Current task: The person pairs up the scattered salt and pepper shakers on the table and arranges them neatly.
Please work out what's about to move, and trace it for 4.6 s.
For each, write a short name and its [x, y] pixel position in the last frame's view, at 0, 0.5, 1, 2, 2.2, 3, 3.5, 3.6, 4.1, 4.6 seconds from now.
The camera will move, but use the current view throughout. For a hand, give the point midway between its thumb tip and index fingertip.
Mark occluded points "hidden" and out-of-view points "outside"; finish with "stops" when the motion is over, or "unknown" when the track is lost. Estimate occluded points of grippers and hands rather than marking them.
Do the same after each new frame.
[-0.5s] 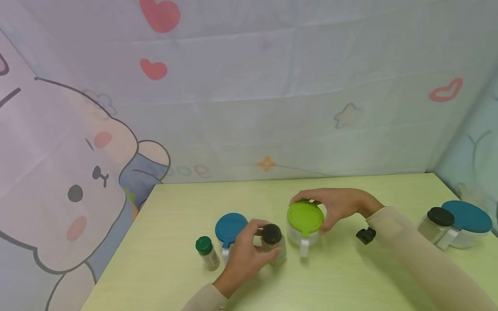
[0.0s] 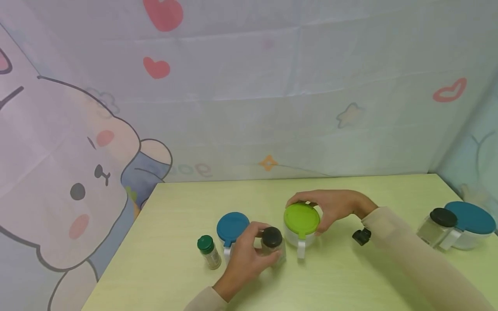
green-lidded seasoning jar: [301, 225] [297, 225] [293, 226] [289, 225] stops
right hand: [296, 217] [292, 218] [288, 218] [285, 216] [285, 216] [284, 215] [284, 214] stops

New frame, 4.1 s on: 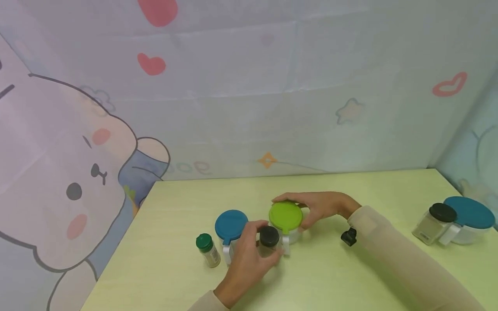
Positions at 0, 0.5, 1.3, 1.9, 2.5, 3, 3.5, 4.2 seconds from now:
left hand: [272, 230] [272, 223] [279, 210] [292, 206] [299, 204] [313, 207] [328, 209] [345, 213]
right hand: [282, 211] [284, 208] [297, 204] [318, 203] [342, 201] [361, 198] [377, 195] [397, 197]

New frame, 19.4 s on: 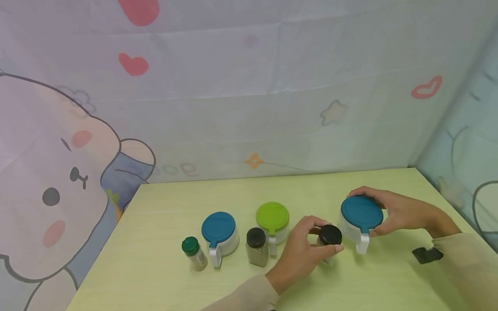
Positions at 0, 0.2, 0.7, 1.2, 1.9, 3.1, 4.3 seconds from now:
black-capped spice shaker: [328, 243] [326, 244] [320, 247] [320, 249] stops
blue-lidded seasoning jar: [360, 219] [356, 219] [346, 220] [338, 220] [331, 221] [327, 222] [327, 221]
left hand: [330, 232] [328, 233] [322, 235] [321, 237] [317, 242] [316, 240] [319, 237]
right hand: [350, 211] [346, 211] [337, 212] [329, 213] [323, 215] [318, 215] [318, 212]

